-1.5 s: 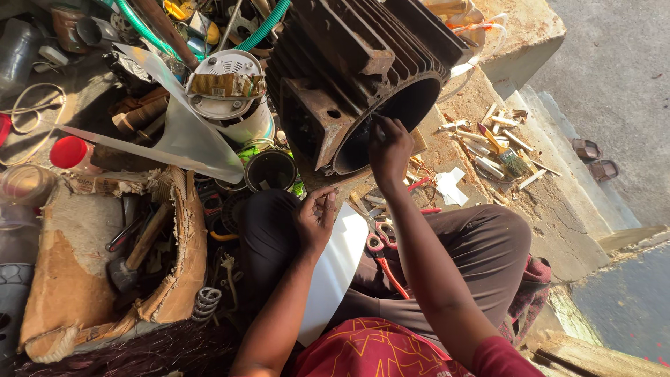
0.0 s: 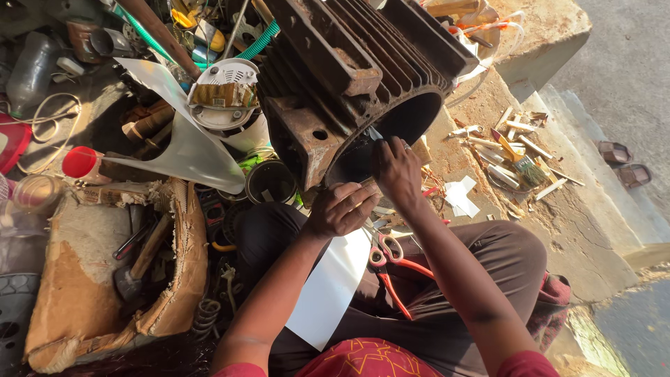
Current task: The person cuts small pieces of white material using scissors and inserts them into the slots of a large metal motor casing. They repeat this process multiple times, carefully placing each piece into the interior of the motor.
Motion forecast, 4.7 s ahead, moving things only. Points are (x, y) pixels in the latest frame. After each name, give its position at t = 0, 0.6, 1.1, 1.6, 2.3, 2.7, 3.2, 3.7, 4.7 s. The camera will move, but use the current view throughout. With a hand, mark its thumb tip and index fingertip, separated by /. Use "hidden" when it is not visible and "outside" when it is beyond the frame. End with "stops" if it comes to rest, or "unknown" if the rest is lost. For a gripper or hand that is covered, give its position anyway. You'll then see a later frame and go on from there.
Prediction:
white insulation sheet strip: (331, 285) (331, 285) (331, 285) (331, 285) (331, 285) (331, 285) (331, 285) (331, 285) (306, 271)
small white insulation piece: (374, 134) (397, 133) (400, 133) (407, 136) (400, 134) (401, 136) (400, 137) (422, 159) (456, 195)
left hand: (372, 199)/(378, 193) (369, 196)/(378, 188) (371, 197)/(376, 193) (274, 60)/(277, 57) (302, 69)/(307, 69) (302, 70)/(307, 71) (302, 67)/(307, 69) (246, 98)/(253, 98) (256, 305)/(242, 298)
right hand: (375, 148)/(379, 147) (368, 142)/(373, 138) (372, 139)/(370, 133) (378, 138)/(377, 128) (372, 135)/(375, 127) (372, 136)/(373, 128) (373, 140)/(373, 126) (487, 133)/(496, 129) (453, 199)/(478, 171)

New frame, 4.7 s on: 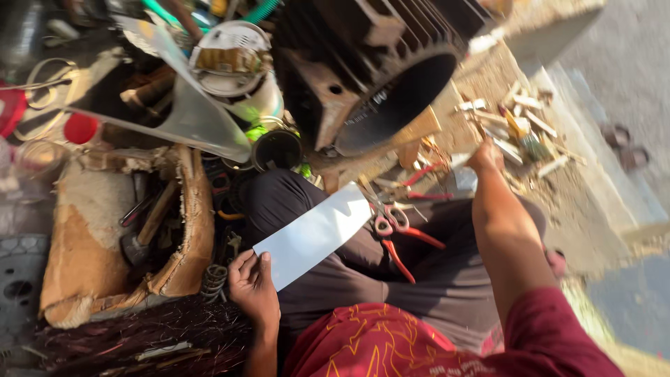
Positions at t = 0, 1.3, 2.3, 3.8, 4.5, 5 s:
white insulation sheet strip: (312, 235) (325, 206) (333, 207) (333, 207) (331, 208) (319, 217)
small white insulation piece: (461, 160) (290, 228) (302, 232) (302, 232) (301, 233) (285, 241)
left hand: (270, 256)/(256, 249) (290, 230)/(279, 215) (290, 226)/(294, 220) (288, 226)/(291, 218) (284, 226)/(289, 222) (270, 234)/(270, 237)
right hand: (458, 163)/(484, 137) (318, 246)/(322, 236) (319, 252)/(323, 238) (323, 246)/(322, 241) (322, 247)/(324, 244) (314, 270)/(317, 263)

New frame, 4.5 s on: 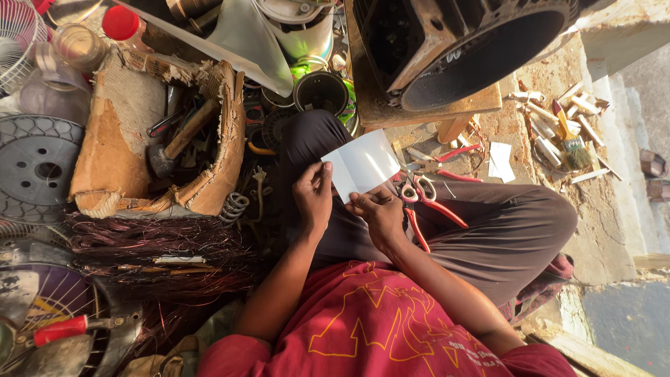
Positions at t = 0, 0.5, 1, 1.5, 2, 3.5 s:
white insulation sheet strip: (362, 164) (355, 170) (326, 162) (305, 147) (319, 155) (322, 155)
scissors with pink handles: (412, 180) (412, 180) (401, 171) (370, 218) (333, 203) (333, 207)
small white insulation piece: (340, 176) (327, 179) (298, 172) (283, 162) (302, 165) (305, 165)
left hand: (329, 164)/(331, 162) (316, 168)/(313, 172) (286, 162)/(287, 165) (269, 152)/(274, 152) (289, 153)/(289, 156) (294, 154)/(295, 158)
right hand: (357, 195)/(359, 193) (346, 214)/(349, 208) (399, 189)/(414, 164) (391, 245)/(377, 206) (345, 228)/(339, 203) (340, 230)/(337, 202)

